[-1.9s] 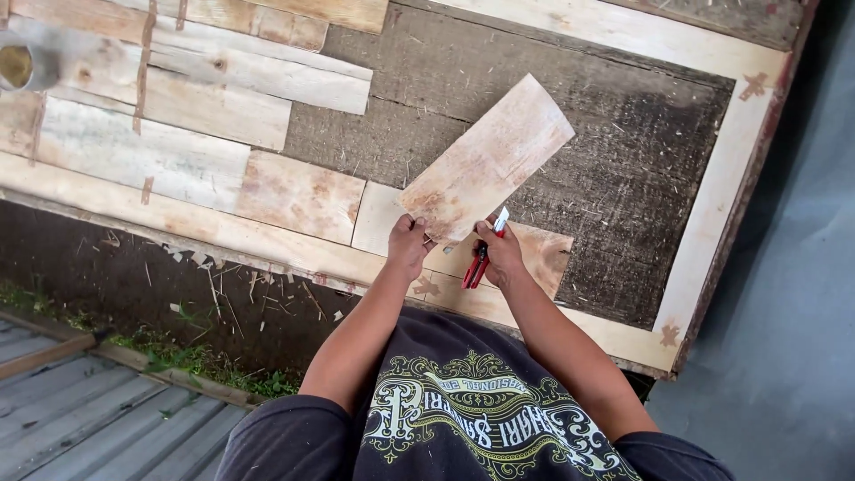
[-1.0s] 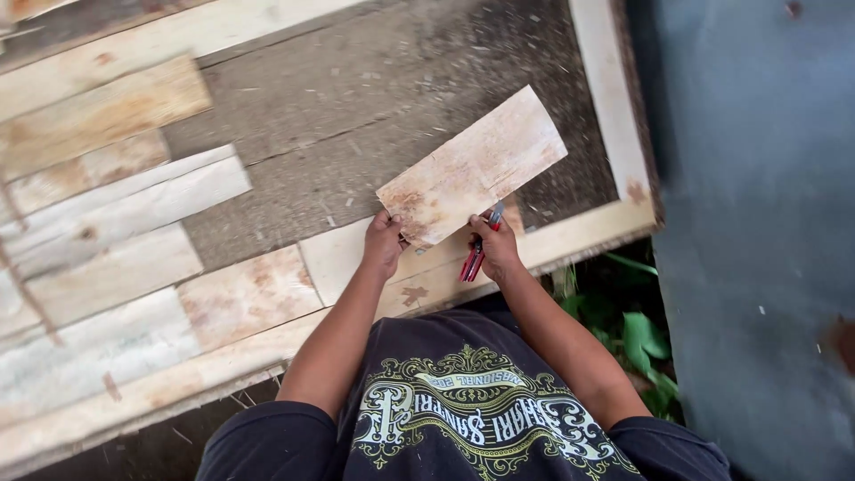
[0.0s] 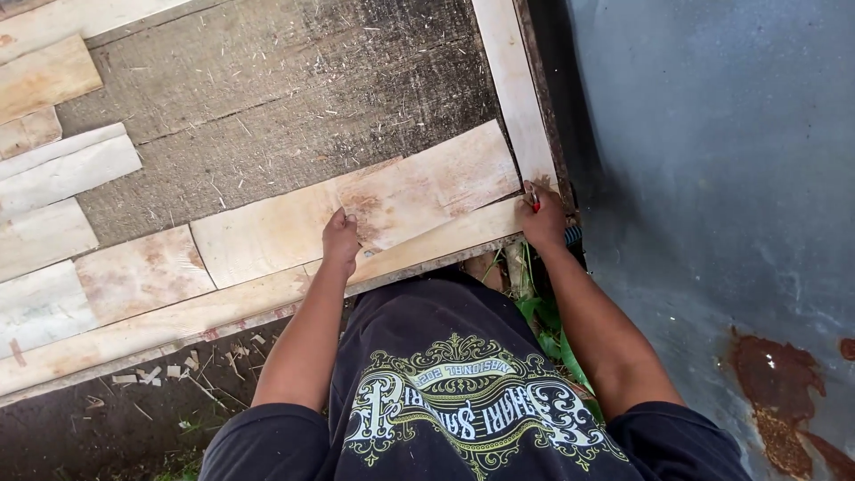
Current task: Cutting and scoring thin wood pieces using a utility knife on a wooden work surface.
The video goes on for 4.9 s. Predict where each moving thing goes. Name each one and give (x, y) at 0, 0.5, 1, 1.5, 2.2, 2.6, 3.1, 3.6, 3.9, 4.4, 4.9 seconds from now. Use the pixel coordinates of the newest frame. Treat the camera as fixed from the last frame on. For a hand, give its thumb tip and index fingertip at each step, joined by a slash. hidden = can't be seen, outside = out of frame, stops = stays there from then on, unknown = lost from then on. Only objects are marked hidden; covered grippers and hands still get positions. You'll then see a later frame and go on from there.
pale veneer sheet with reddish-brown stains: (427, 188) (428, 186) (428, 185) (429, 186) (429, 186) (412, 137) (157, 102) (131, 151) (172, 184) (166, 186) (182, 182)
red utility knife: (534, 204) (534, 206) (535, 202) (539, 201) (538, 204) (493, 207) (269, 223) (255, 181) (266, 151) (254, 148) (264, 152)
left hand: (347, 217)/(345, 207) (343, 213)/(343, 201) (349, 213)/(344, 200) (345, 210)/(341, 196) (347, 206)/(344, 193) (329, 199)/(327, 188) (244, 212)/(231, 202) (128, 215)/(132, 211) (165, 232)/(159, 226) (147, 231)/(165, 236) (145, 238)/(93, 237)
right hand: (523, 198)/(526, 181) (517, 200)/(520, 185) (518, 201)/(520, 189) (524, 196)/(524, 188) (524, 197)/(525, 191) (479, 176)/(490, 174) (241, 202)/(253, 193) (228, 167)/(238, 150) (238, 141)/(233, 125) (229, 143)/(224, 126) (239, 137)/(242, 129)

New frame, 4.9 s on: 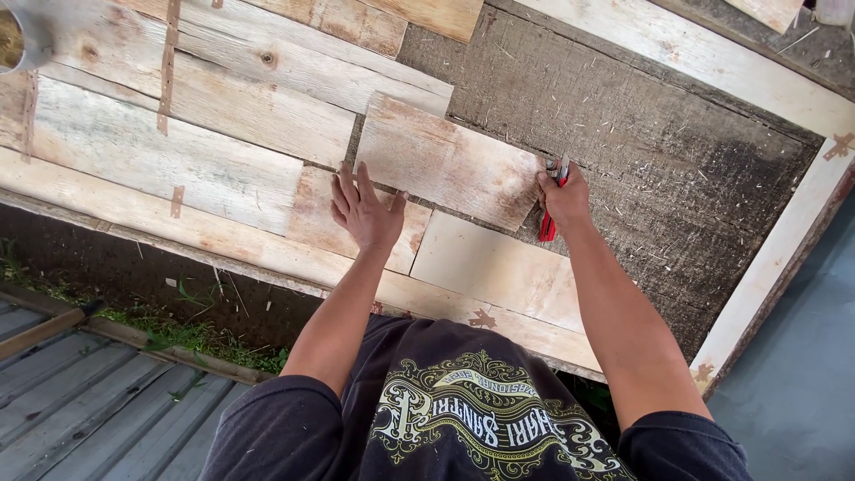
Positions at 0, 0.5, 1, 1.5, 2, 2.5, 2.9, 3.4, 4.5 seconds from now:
pale veneer sheet with reddish-brown stains: (450, 160) (482, 121) (505, 43) (507, 37) (508, 39) stops
red utility knife: (553, 202) (583, 175) (614, 97) (616, 89) (618, 90) (618, 89) (618, 88) (617, 89) (608, 106)
left hand: (403, 198)/(362, 167) (433, 136)/(399, 97) (396, 33)/(398, 2) (396, 25)/(404, 0) (411, 44)/(414, 34) stops
right hand: (542, 173)/(548, 167) (576, 145)/(580, 141) (612, 64)/(613, 61) (610, 55)/(614, 52) (609, 56)/(617, 52) (609, 57)/(618, 52) (608, 58)/(619, 51) (606, 60)/(617, 53) (593, 74)/(604, 80)

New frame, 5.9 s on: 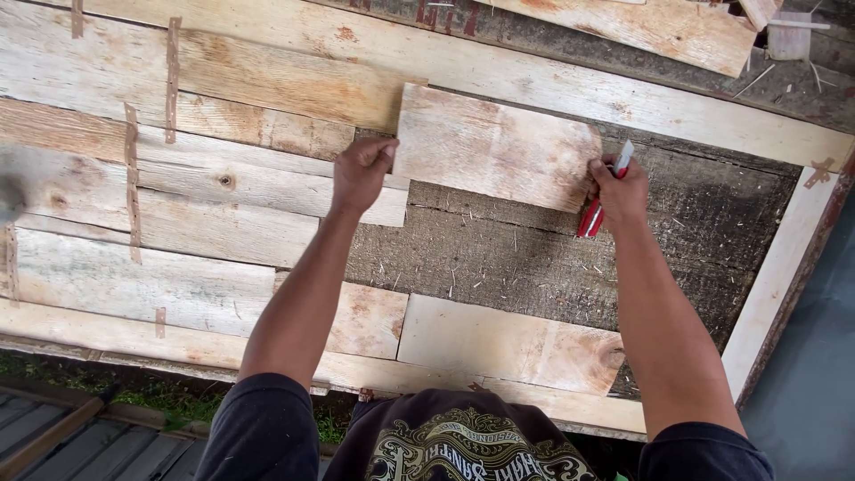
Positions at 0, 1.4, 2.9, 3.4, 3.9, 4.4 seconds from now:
pale veneer sheet with reddish-brown stains: (496, 147) (520, 149) (516, 149) stops
red utility knife: (605, 191) (623, 197) stops
left hand: (392, 149)/(397, 141) (418, 160)/(427, 146) (423, 176)/(424, 152) (421, 177)/(423, 153) (461, 175)/(442, 154) (514, 187)/(481, 132)
right hand: (595, 162)/(602, 162) (615, 161)/(620, 163) (612, 160)/(615, 169) (609, 159)/(615, 168) (602, 164)/(616, 174) (609, 158)/(614, 171)

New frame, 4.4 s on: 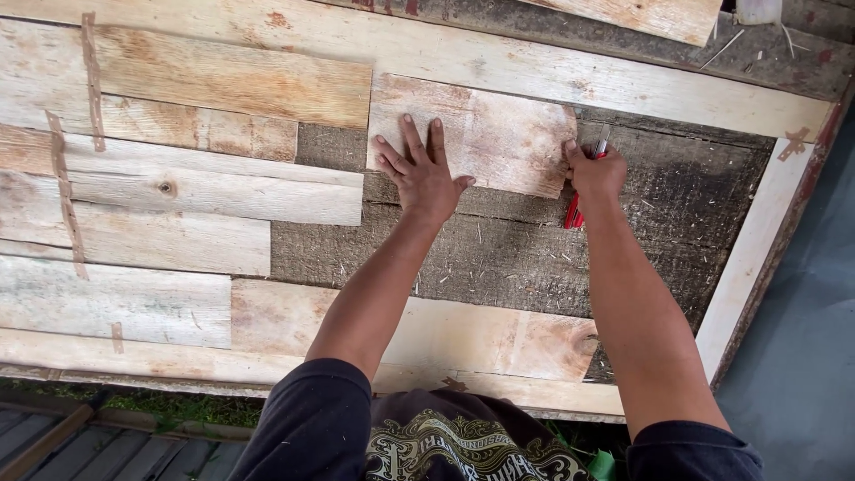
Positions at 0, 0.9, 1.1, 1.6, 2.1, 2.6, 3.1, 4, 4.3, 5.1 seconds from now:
red utility knife: (586, 179) (587, 177) (587, 178) (586, 179) (479, 110) (396, 80) (393, 79) (400, 77) (401, 77) hidden
left hand: (472, 177)/(432, 120) (469, 177)/(432, 118) (469, 178)/(432, 120) (457, 169)/(432, 119) (442, 165)/(429, 122) (444, 167)/(430, 127) (443, 163)/(428, 124) (402, 133)/(343, 76) (404, 130)/(346, 77) (399, 118)/(355, 68)
right hand: (572, 140)/(579, 153) (572, 140)/(579, 155) (572, 140)/(580, 154) (571, 140)/(579, 154) (461, 118)/(462, 90) (383, 88)/(376, 61) (379, 86)/(371, 58) (390, 88)/(399, 68) (394, 89)/(401, 70) (216, 34)/(224, 28)

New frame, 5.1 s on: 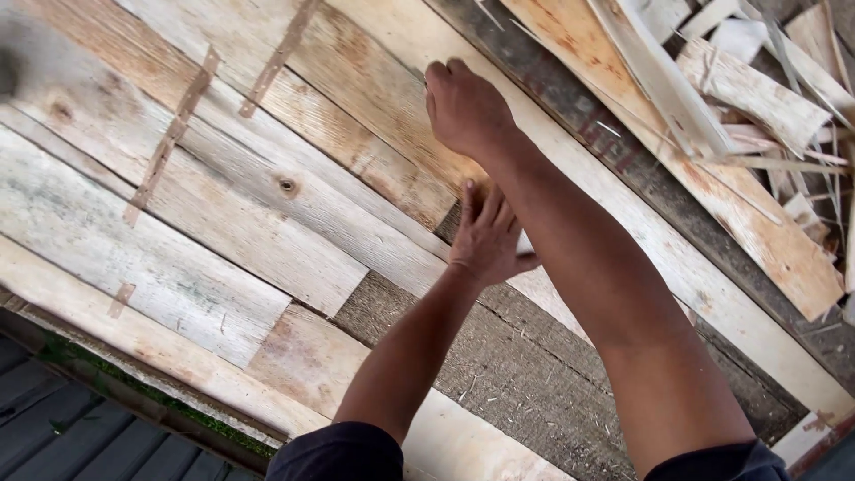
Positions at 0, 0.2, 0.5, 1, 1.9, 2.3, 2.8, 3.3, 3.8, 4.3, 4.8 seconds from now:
right hand: (429, 91)/(437, 88) (392, 64)/(401, 58) (369, 40)/(378, 36) (376, 45)/(382, 37) (394, 53)/(400, 50) (417, 71)/(416, 65) (435, 83)/(427, 76) (447, 97)/(438, 85) (456, 105)/(450, 96) (462, 116)/(461, 110) (474, 122)/(472, 118)

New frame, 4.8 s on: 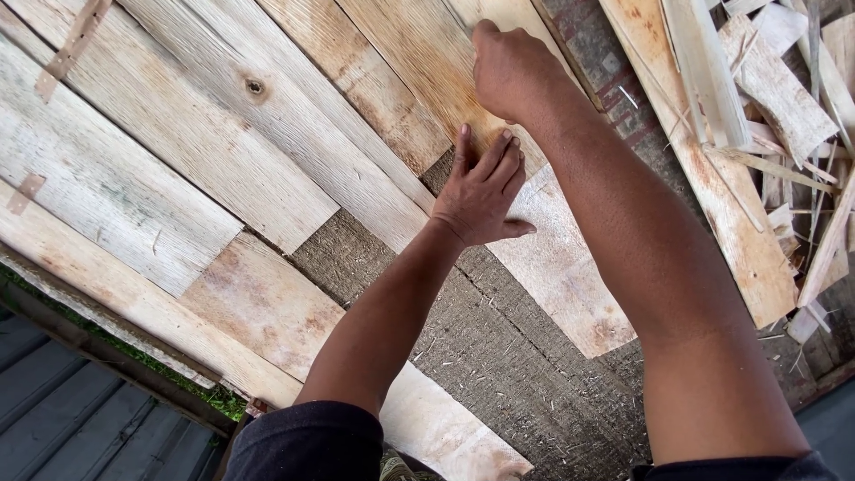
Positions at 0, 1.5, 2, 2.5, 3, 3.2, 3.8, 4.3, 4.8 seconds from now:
red utility knife: hidden hidden hidden hidden hidden hidden (560, 172) (566, 131) (582, 153)
left hand: (537, 234)/(521, 158) (533, 232)/(526, 153) (532, 233)/(531, 150) (530, 232)/(522, 153) (530, 232)/(516, 156) (532, 233)/(516, 156) (532, 233)/(518, 152) (522, 225)/(523, 155) (524, 225)/(525, 156)
right hand: (488, 62)/(487, 58) (518, 119)/(517, 102) (519, 133)/(531, 126) (541, 149)/(546, 149) (560, 172)/(560, 166) (558, 171)/(561, 171) (565, 185)/(576, 187) (555, 142)/(571, 142) (574, 157)/(586, 153)

